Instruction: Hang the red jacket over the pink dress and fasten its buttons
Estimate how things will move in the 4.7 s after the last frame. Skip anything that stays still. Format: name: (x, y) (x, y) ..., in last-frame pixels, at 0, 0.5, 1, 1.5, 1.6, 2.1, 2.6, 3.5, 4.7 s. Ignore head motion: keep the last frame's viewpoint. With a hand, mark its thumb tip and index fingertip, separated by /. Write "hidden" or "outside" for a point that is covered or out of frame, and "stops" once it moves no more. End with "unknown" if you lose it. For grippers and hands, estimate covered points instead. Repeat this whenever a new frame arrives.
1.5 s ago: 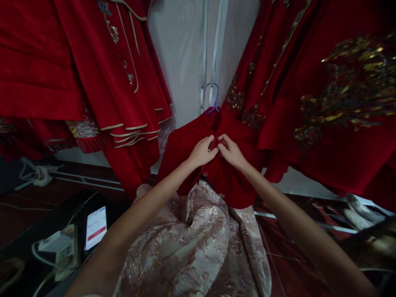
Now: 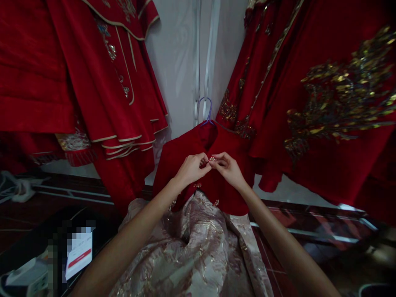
left hand: (210, 165)/(210, 164) (209, 163)/(209, 162) (206, 172)/(207, 167) (196, 176)/(197, 171) (185, 173)/(186, 170) (186, 179)/(183, 172) (186, 176)/(183, 171) (186, 176)/(185, 172) (177, 193)/(180, 188)
right hand: (212, 164)/(214, 159) (211, 168)/(214, 155) (212, 184)/(216, 168) (218, 190)/(219, 181) (213, 190)/(215, 181) (192, 184)/(194, 176) (194, 180)/(193, 174) (190, 175)/(187, 168) (212, 189)/(211, 185)

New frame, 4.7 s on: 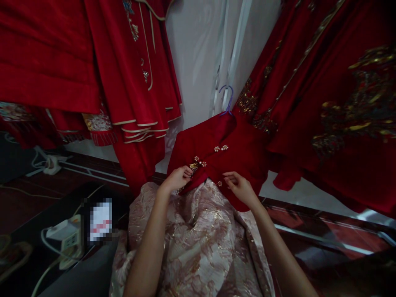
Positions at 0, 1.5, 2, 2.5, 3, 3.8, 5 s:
left hand: (190, 180)/(193, 175) (197, 182)/(197, 178) (196, 179)/(196, 177) stops
right hand: (225, 179)/(224, 176) (202, 179)/(201, 176) (201, 178)/(200, 177) (204, 179)/(203, 178) (203, 180)/(202, 178) (204, 181)/(203, 180) (206, 182)/(203, 181)

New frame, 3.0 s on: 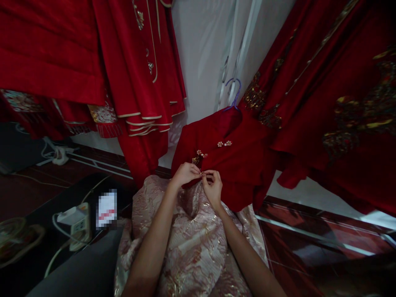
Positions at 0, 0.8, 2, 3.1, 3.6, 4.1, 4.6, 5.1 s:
left hand: (202, 176)/(201, 174) (201, 176)/(202, 175) (202, 175)/(201, 172) (199, 177)/(200, 172) (207, 177)/(204, 174) (205, 163)/(203, 163) (205, 156)/(206, 156) (226, 147)/(226, 141)
right hand: (206, 175)/(206, 174) (207, 176)/(206, 175) (209, 178)/(206, 177) (215, 179)/(218, 172) (218, 182)/(217, 174) (228, 178)/(227, 170) (233, 179)/(230, 172) (238, 179)/(235, 173)

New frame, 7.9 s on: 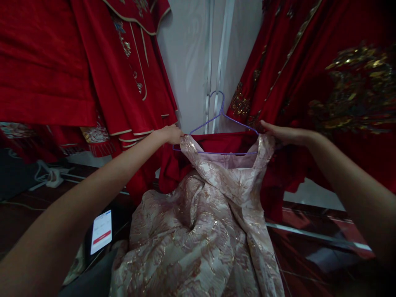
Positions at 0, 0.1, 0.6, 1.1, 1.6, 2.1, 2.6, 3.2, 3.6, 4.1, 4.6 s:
short red jacket with flower buttons: (223, 145) (219, 153) (181, 179) (181, 179) (181, 179) (181, 179) (181, 179) (181, 179) (181, 179) (180, 177) (172, 169)
left hand: (182, 140)/(181, 141) (184, 139)/(185, 141) (184, 141)/(178, 142) (194, 160)/(192, 159) (219, 168)/(218, 168) (224, 169)/(222, 169) (201, 151)/(200, 152) (174, 151)/(175, 150) (191, 134)/(192, 135) (185, 165)/(185, 163) (174, 145)/(175, 146)
right hand: (260, 121)/(260, 138) (261, 126)/(259, 143) (264, 133)/(263, 133) (267, 154)/(264, 153) (294, 145)/(293, 144) (280, 136)/(277, 135) (260, 129)/(260, 131) (260, 128)/(260, 130) (258, 131)/(258, 132) (254, 132)/(257, 134) (253, 131)/(256, 134)

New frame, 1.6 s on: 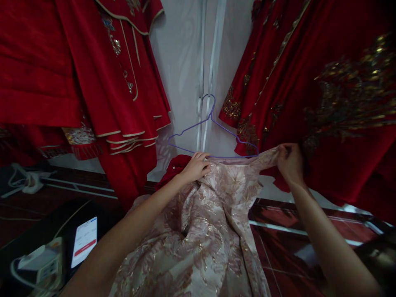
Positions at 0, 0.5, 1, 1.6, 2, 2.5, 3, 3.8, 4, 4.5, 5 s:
short red jacket with flower buttons: (175, 168) (175, 168) (175, 168) (175, 168) (175, 168) (171, 179) (163, 172) (175, 166) (175, 163) (171, 160) (195, 148)
pink brocade dress: (201, 227) (201, 229) (200, 231) (199, 230) (198, 228) (198, 228) (196, 223) (192, 231) stops
left hand: (211, 170)/(210, 170) (215, 171)/(213, 171) (193, 153)/(192, 154) (166, 153)/(166, 152) (183, 136)/(184, 137) (176, 167)/(177, 165) (166, 147)/(167, 148) (190, 134)/(190, 139) (191, 135)/(189, 137) (187, 130)/(191, 133) (192, 136)/(192, 137)
right hand: (281, 148)/(280, 146) (268, 139)/(265, 138) (250, 132)/(250, 134) (250, 131)/(250, 133) (248, 133)/(248, 135) (244, 135)/(247, 136) (244, 133)/(247, 136) (218, 143)/(221, 150) (208, 143)/(203, 145) (206, 146)/(203, 150) (220, 134)/(220, 128)

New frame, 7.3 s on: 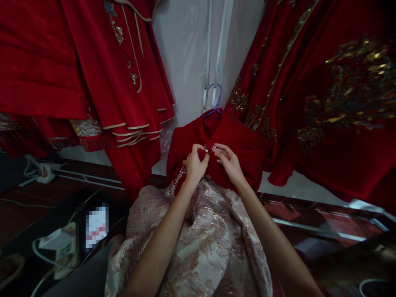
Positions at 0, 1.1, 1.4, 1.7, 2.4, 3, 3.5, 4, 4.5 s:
left hand: (207, 154)/(205, 149) (212, 154)/(212, 153) (213, 154)/(213, 154) (213, 154)/(214, 154) (215, 161)/(215, 157) (252, 215)/(255, 209) (214, 166)/(213, 154) (205, 169)/(205, 168) (205, 167)/(202, 166)
right hand: (216, 153)/(216, 146) (216, 150)/(216, 148) (216, 153)/(216, 148) (216, 152)/(216, 147) (221, 172)/(222, 159) (240, 167)/(234, 164) (230, 170)/(227, 165) (210, 175)/(213, 167) (212, 175)/(214, 168)

